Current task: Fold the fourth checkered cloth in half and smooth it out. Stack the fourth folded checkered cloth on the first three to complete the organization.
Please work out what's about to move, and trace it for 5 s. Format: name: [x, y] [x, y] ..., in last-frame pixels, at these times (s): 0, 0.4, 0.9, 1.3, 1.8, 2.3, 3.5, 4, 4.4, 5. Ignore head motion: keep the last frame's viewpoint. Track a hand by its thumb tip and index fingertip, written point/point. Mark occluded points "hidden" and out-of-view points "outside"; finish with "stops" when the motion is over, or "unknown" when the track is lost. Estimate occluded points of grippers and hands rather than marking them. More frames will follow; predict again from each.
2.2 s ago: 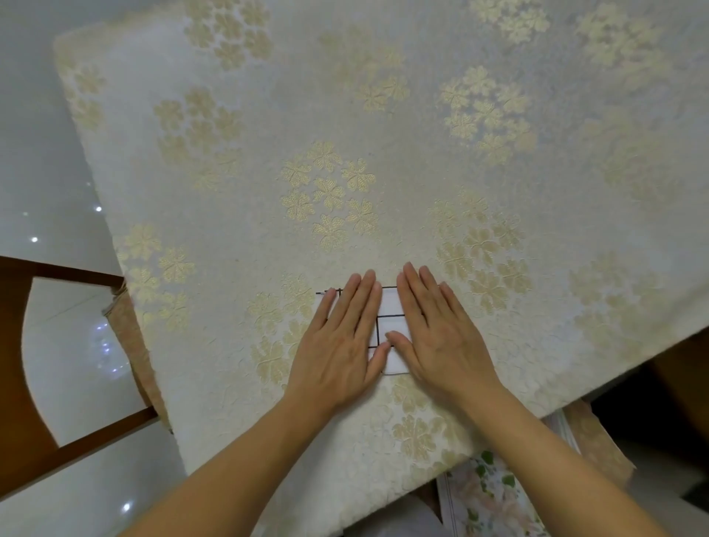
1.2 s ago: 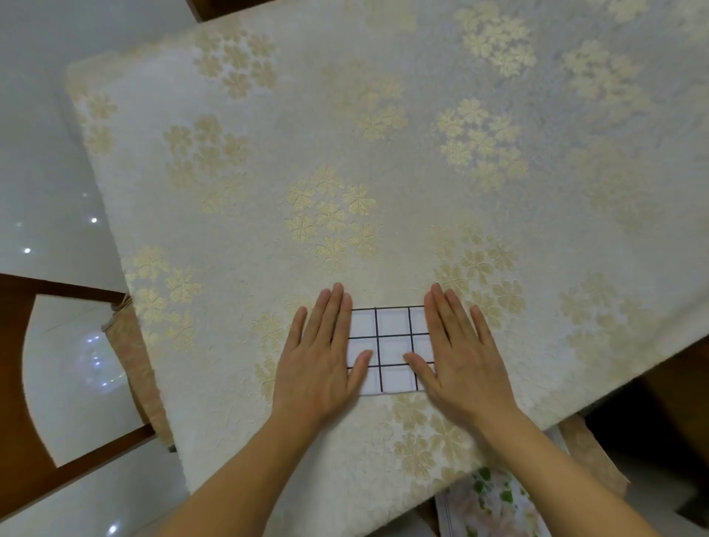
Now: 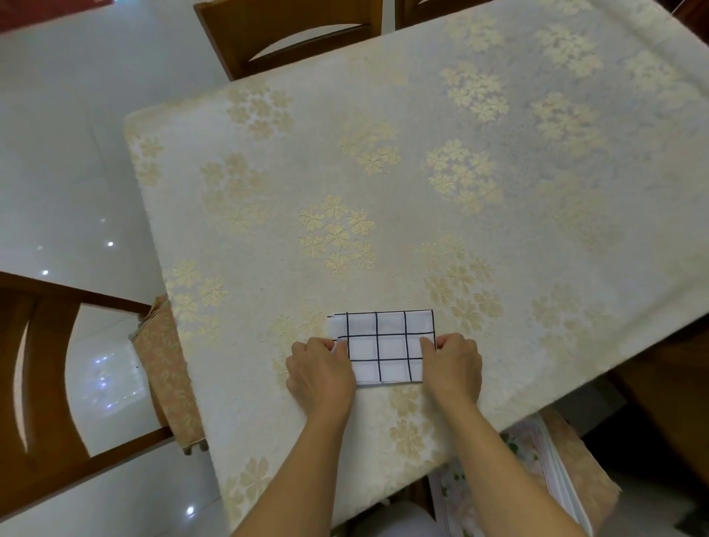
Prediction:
folded white checkered cloth: [383, 348] [387, 348] [362, 362] [311, 406] [220, 487] outside outside outside outside outside
left hand: [335, 339]/[328, 347] [340, 345]/[336, 353] [302, 353]/[313, 352] [240, 381]/[246, 410] [145, 457]/[166, 466] outside outside outside outside outside
right hand: [429, 337]/[436, 346] [434, 338]/[437, 345] [419, 341]/[408, 357] [389, 372]/[385, 414] [299, 456]/[290, 494] [186, 488]/[186, 526] outside outside outside outside

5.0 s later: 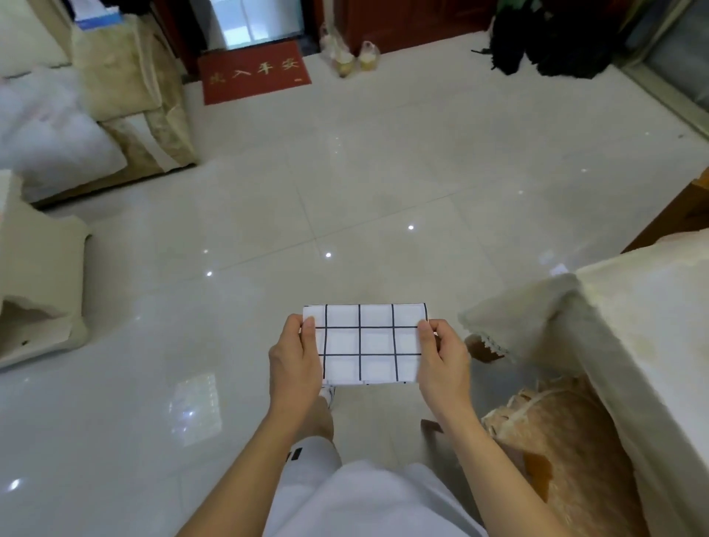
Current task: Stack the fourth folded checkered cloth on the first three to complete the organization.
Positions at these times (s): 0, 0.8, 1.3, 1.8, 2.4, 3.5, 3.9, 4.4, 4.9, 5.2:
folded white checkered cloth: [367, 344] [439, 165] [578, 108] [654, 94] outside outside outside outside outside outside
left hand: [306, 320]/[311, 341] [410, 131]/[406, 148] [552, 77]/[547, 88] [633, 64]/[621, 76] outside/[700, 27] outside outside outside outside outside
right hand: [424, 323]/[416, 343] [487, 174]/[475, 185] [626, 120]/[610, 132] [697, 109]/[686, 112] outside outside outside outside outside outside

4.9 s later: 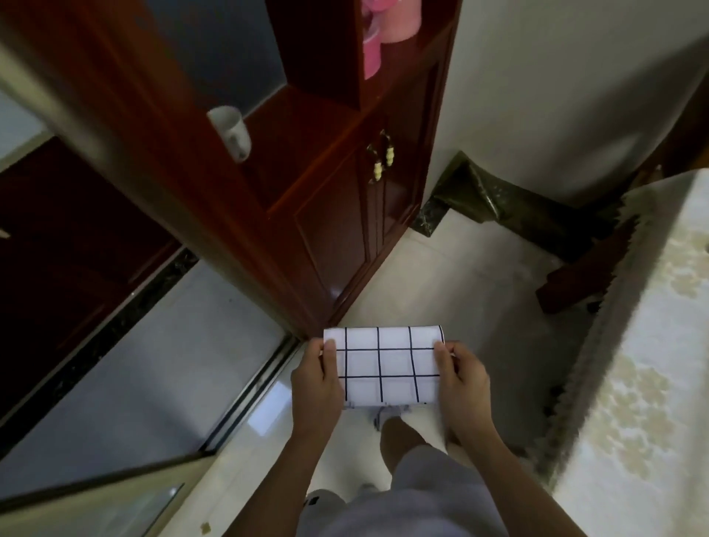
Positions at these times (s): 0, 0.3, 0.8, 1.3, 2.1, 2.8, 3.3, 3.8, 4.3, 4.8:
folded white checkered cloth: [385, 367] [428, 261] [525, 195] [603, 114] outside outside outside outside outside outside
left hand: [331, 345]/[336, 359] [379, 243]/[383, 259] [480, 174]/[474, 191] [567, 104]/[561, 113] outside/[708, 113] outside outside outside outside outside
right hand: [440, 348]/[432, 365] [473, 261]/[466, 276] [568, 216]/[558, 226] [640, 146]/[623, 150] outside outside outside outside outside outside

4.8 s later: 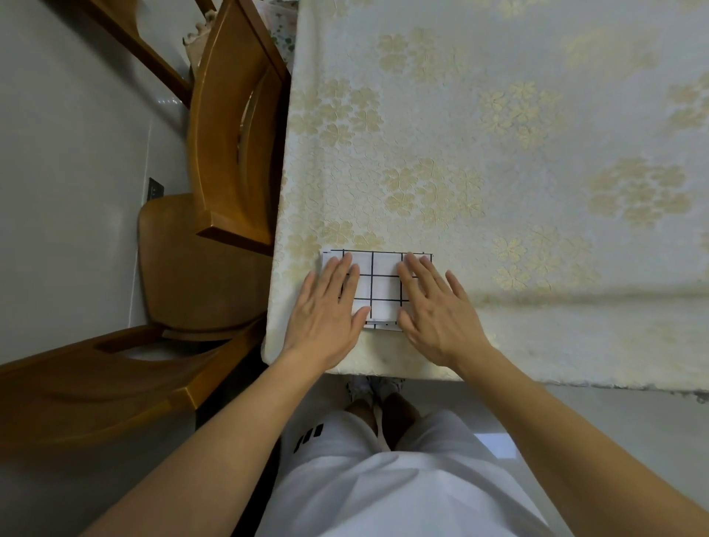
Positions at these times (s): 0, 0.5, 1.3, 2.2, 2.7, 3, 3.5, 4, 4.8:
left hand: [365, 306]/[352, 265] [361, 303]/[352, 263] [354, 352]/[346, 309] [366, 378]/[362, 331] [371, 367]/[363, 319] [370, 365]/[362, 319] [370, 335]/[365, 293] [364, 284]/[356, 244] [368, 317]/[350, 275]
right hand: [401, 307]/[404, 265] [394, 302]/[403, 261] [400, 351]/[408, 310] [401, 380]/[399, 336] [402, 364]/[402, 321] [401, 363]/[401, 321] [399, 337]/[398, 299] [393, 282]/[405, 245] [404, 316]/[416, 277]

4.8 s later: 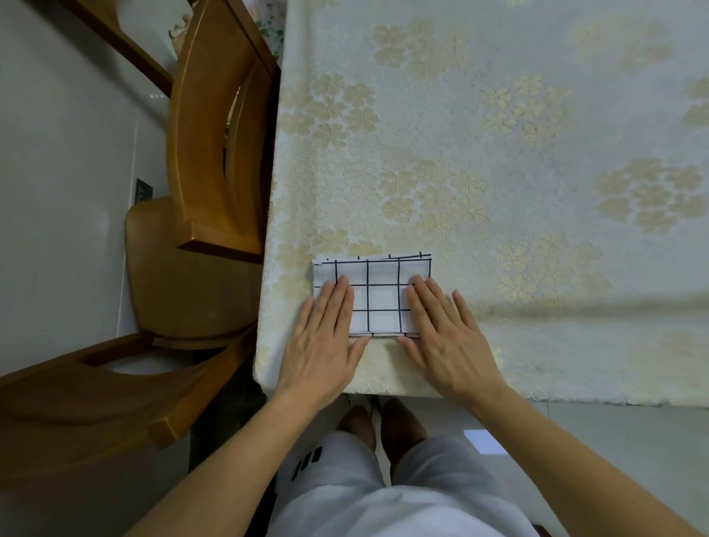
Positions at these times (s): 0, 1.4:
left hand: [364, 334]/[346, 288] [347, 317]/[341, 276]
right hand: [403, 332]/[416, 290] [406, 311]/[415, 273]

